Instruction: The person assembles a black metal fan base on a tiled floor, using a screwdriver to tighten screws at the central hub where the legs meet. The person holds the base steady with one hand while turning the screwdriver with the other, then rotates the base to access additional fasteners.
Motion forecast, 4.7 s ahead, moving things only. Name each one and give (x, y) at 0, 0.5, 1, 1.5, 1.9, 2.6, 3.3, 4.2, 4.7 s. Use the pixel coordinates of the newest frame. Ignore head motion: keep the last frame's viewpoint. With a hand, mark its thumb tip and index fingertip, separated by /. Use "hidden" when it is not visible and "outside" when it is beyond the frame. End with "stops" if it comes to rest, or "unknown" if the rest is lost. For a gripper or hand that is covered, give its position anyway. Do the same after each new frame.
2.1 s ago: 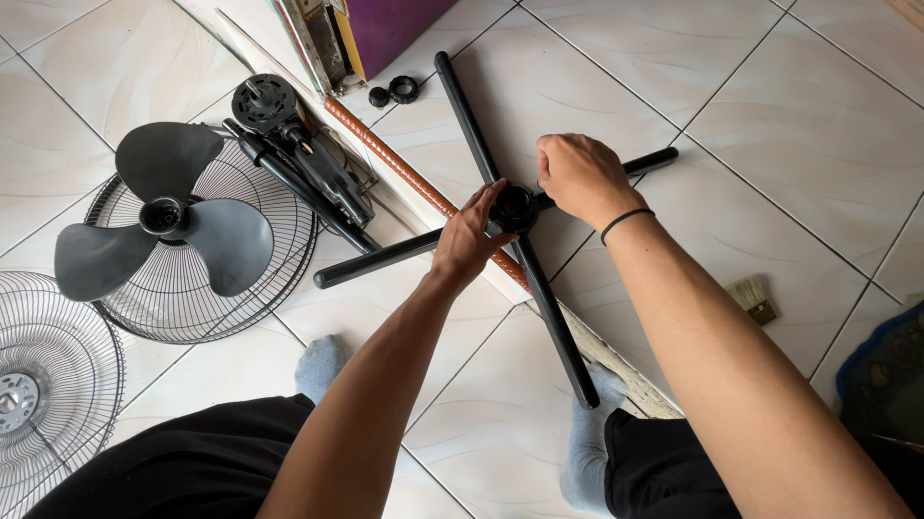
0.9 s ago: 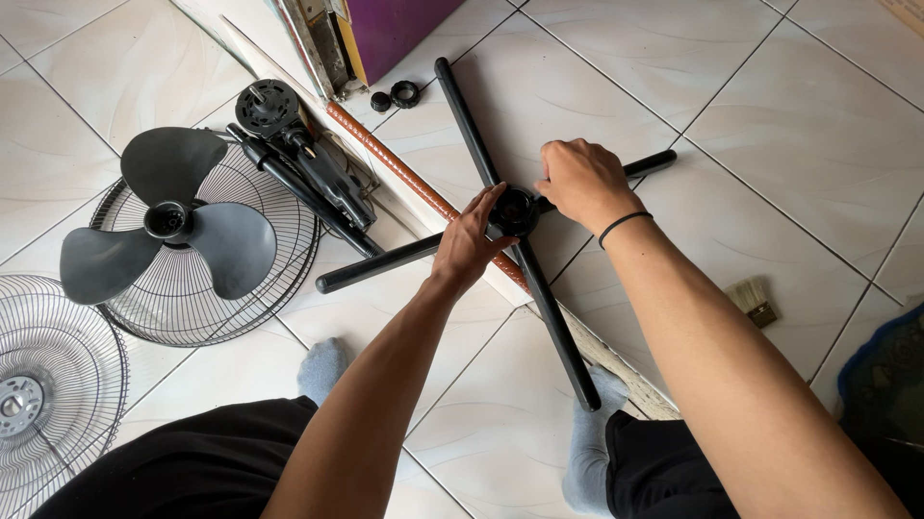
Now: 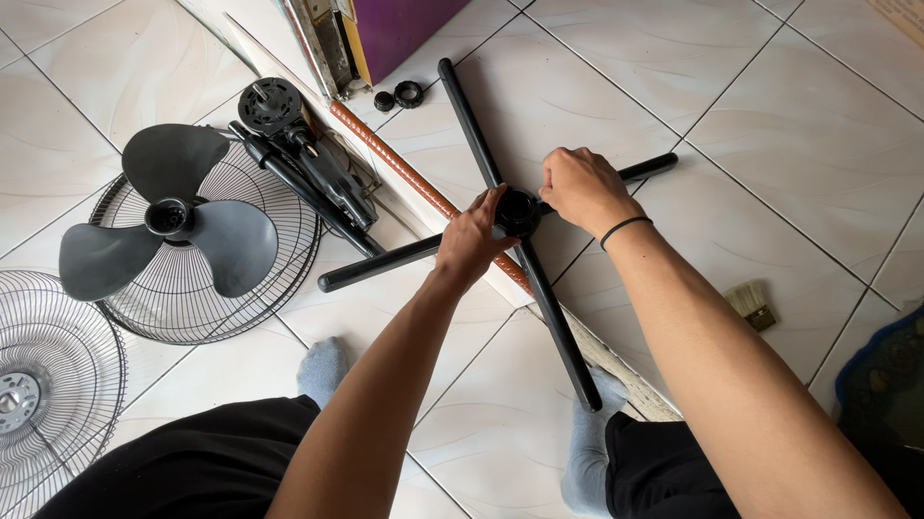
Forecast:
black-handled screwdriver: (540, 200) hidden hidden hidden (543, 230) (651, 311) (608, 204) (532, 177) hidden
right hand: (547, 190)/(555, 191) (568, 190)/(561, 196) (546, 183)/(535, 186) (534, 168)/(533, 172) (514, 185)/(534, 174) (626, 280)/(673, 286) (599, 205)/(621, 195) (545, 171)/(547, 176) (526, 175)/(523, 165)

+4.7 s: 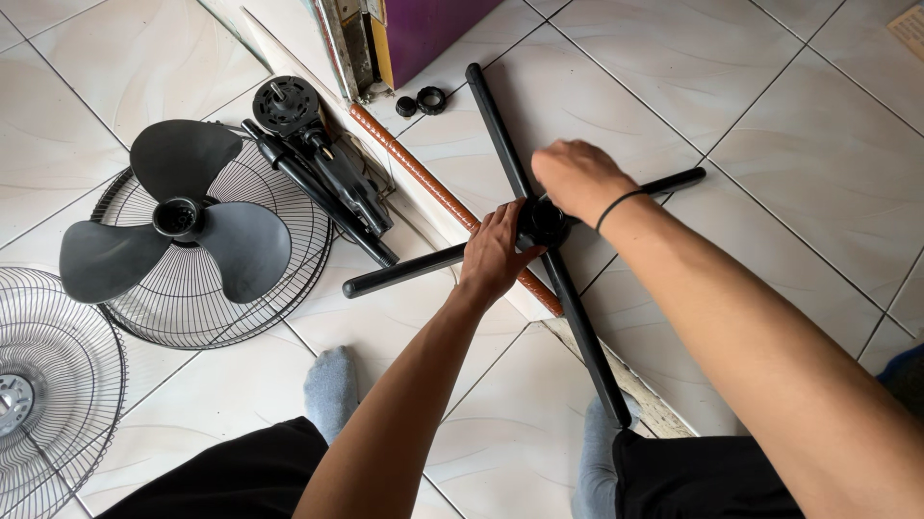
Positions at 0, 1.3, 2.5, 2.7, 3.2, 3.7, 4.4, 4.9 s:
black-handled screwdriver: hidden (543, 195) (541, 217) hidden hidden hidden hidden hidden
right hand: (552, 189)/(548, 179) (542, 179)/(562, 188) (563, 207)/(564, 217) (554, 213)/(556, 218) (543, 203)/(542, 195) (522, 193)/(543, 185) (532, 207)/(550, 206) (533, 211)/(546, 205)

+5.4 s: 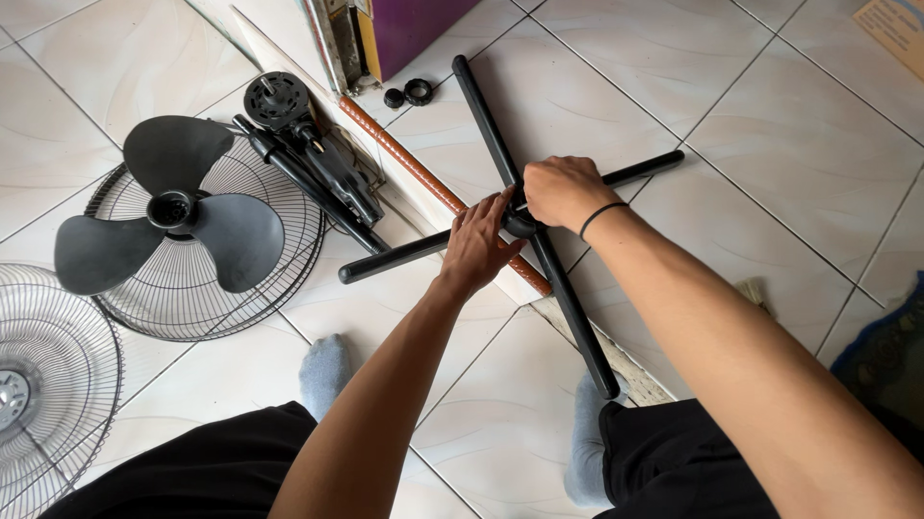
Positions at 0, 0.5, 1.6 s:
right hand: (541, 195)/(546, 201) (562, 217)/(560, 221) (529, 182)/(542, 188)

